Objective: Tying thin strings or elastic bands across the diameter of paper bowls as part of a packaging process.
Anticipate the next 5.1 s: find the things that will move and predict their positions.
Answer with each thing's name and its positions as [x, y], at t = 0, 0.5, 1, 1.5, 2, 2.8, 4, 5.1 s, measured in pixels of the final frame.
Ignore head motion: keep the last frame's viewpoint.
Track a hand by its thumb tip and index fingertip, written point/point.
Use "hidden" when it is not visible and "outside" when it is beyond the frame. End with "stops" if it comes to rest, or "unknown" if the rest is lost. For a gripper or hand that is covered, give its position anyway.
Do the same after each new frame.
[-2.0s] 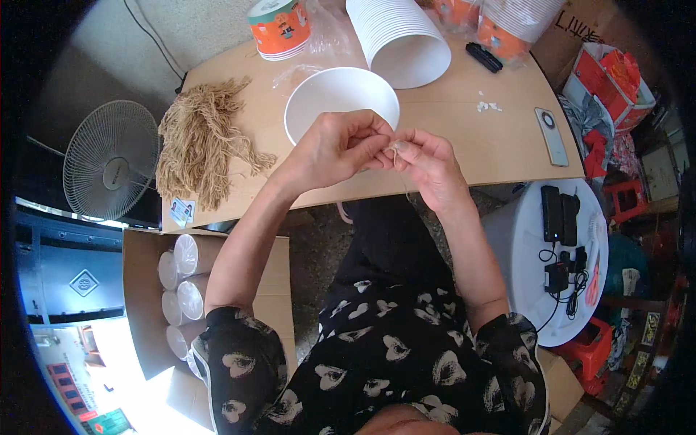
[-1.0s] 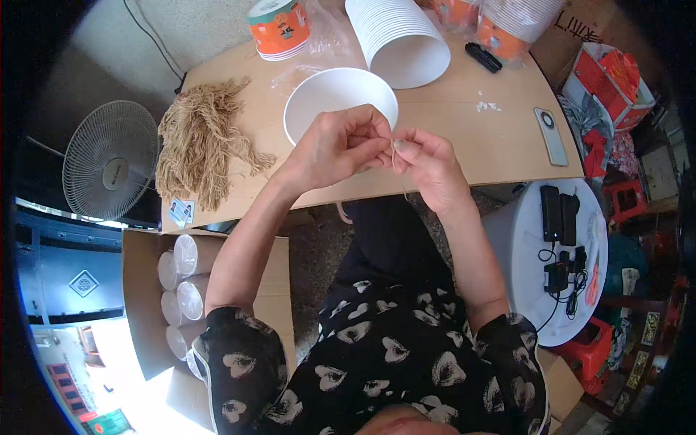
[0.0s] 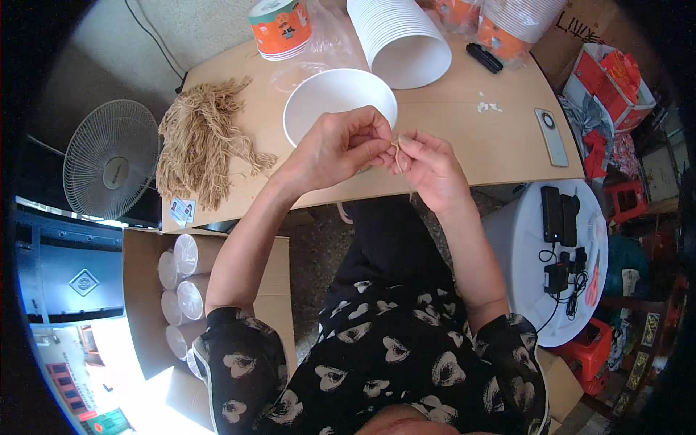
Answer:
thin tan string: [397, 157] [395, 157] [396, 157] [396, 146] [402, 151] [401, 154] [397, 172] [400, 212]
left hand: [388, 145]/[388, 142] [387, 147]/[383, 146] [388, 145]/[387, 143] [384, 147]/[388, 142] [386, 146]/[388, 143] [385, 149]/[392, 142] [295, 132]/[309, 121] [422, 225]/[415, 199]
right hand: [408, 138]/[396, 143] [403, 139]/[397, 146] [401, 140]/[398, 147] [432, 125]/[423, 127] [404, 142]/[401, 142] [407, 167]/[398, 165] [480, 225]/[474, 232] [420, 219]/[423, 221]

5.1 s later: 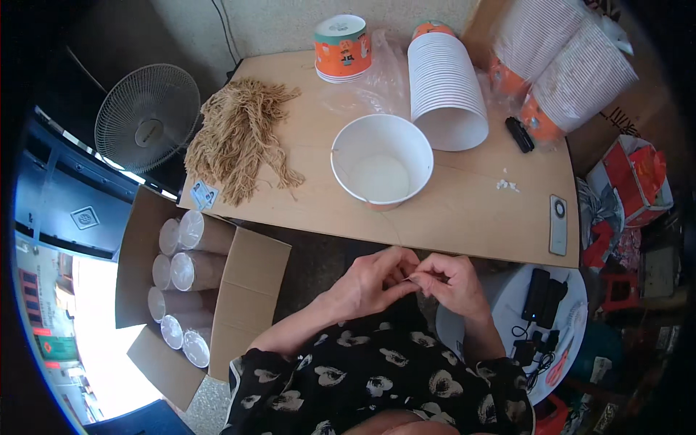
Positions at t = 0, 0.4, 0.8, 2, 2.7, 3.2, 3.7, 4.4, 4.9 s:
orange paper bowl with white inside: [382, 162] [382, 162] [354, 159] [334, 166] [333, 162] [330, 161] [329, 156] [343, 147] [343, 147]
thin tan string: [398, 266] [353, 246] [301, 228] [335, 191] [334, 193] [339, 190] [333, 192] [324, 176] [343, 159]
left hand: [412, 283]/[414, 261] [358, 279]/[362, 272] [292, 240]/[291, 234] [329, 199]/[329, 190] [332, 198]/[319, 180] [334, 194]/[321, 176] [330, 198]/[320, 182] [306, 155]/[306, 146] [334, 166]/[342, 161]
right hand: [413, 276]/[415, 278] [446, 215]/[444, 199] [368, 207]/[365, 195] [357, 188]/[359, 179] [350, 181]/[347, 174] [347, 182]/[344, 174] [346, 179]/[349, 177] [349, 169]/[346, 170] [352, 154]/[350, 161]

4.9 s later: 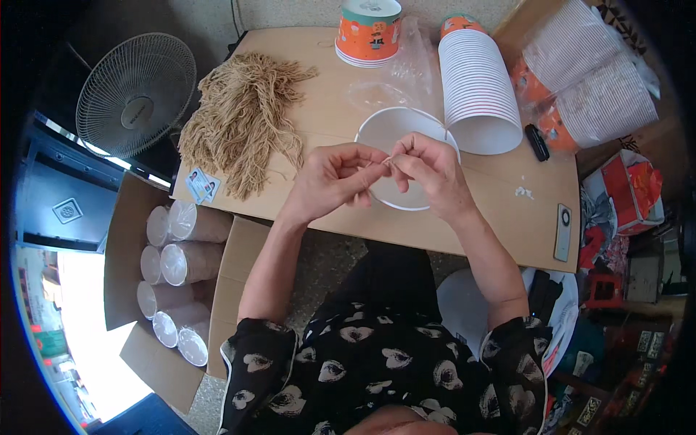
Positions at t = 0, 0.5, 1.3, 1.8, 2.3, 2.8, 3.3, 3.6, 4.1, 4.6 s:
thin tan string: [387, 162] [386, 167] [388, 175] [390, 175] [392, 171] [379, 175] [385, 173] stops
left hand: [377, 169]/[383, 163] [380, 170]/[382, 172] [379, 164]/[378, 157] [374, 173]/[377, 171] [372, 178]/[377, 177] [368, 186]/[369, 178] [372, 185]/[376, 178] [376, 187]/[377, 163] [379, 187]/[379, 159] [375, 186]/[381, 182]
right hand: [399, 159]/[395, 165] [394, 176]/[394, 159] [400, 181]/[400, 174] [406, 169]/[408, 171] [405, 171]/[404, 171] [390, 165]/[390, 169] [394, 169]/[395, 171] [390, 168]/[391, 171] [389, 171]/[393, 176] [400, 171]/[400, 173]

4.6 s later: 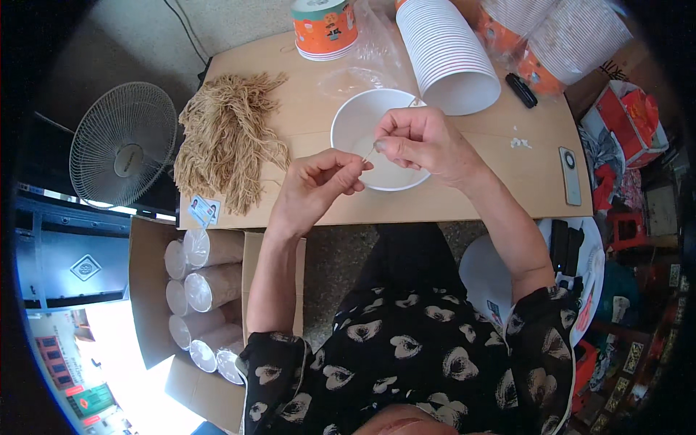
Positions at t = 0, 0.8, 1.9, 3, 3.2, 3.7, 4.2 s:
left hand: [361, 168]/[367, 163] [367, 163]/[364, 148] [358, 158]/[363, 155] [367, 161]/[368, 158] stops
right hand: [380, 147]/[382, 149] [370, 153]/[376, 158] [376, 165]/[382, 157] [385, 162]/[388, 159] [385, 163]/[388, 160] [386, 154]/[383, 157] [381, 148]/[375, 146]

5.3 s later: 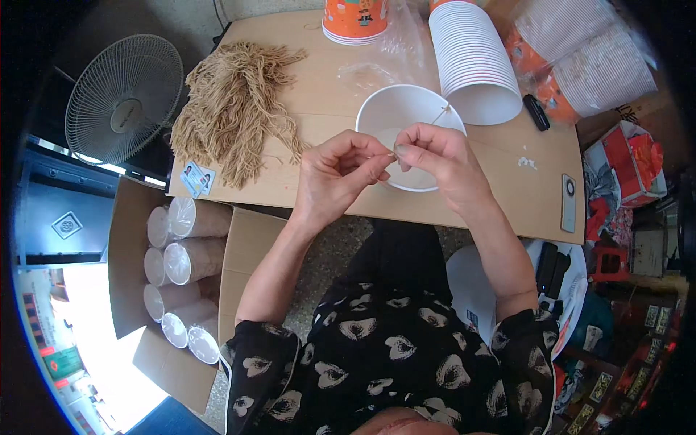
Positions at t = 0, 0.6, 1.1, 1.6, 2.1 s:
thin tan string: [395, 154] [390, 153] [392, 157] [395, 149] [409, 166]
left hand: [384, 160]/[383, 151] [382, 159]/[380, 150] [386, 162]/[384, 155] [382, 163]/[382, 145] [389, 171]/[392, 167]
right hand: [401, 152]/[397, 152] [395, 158]/[389, 147] [397, 155]/[394, 152] [405, 140]/[402, 144] [419, 170]/[419, 169]

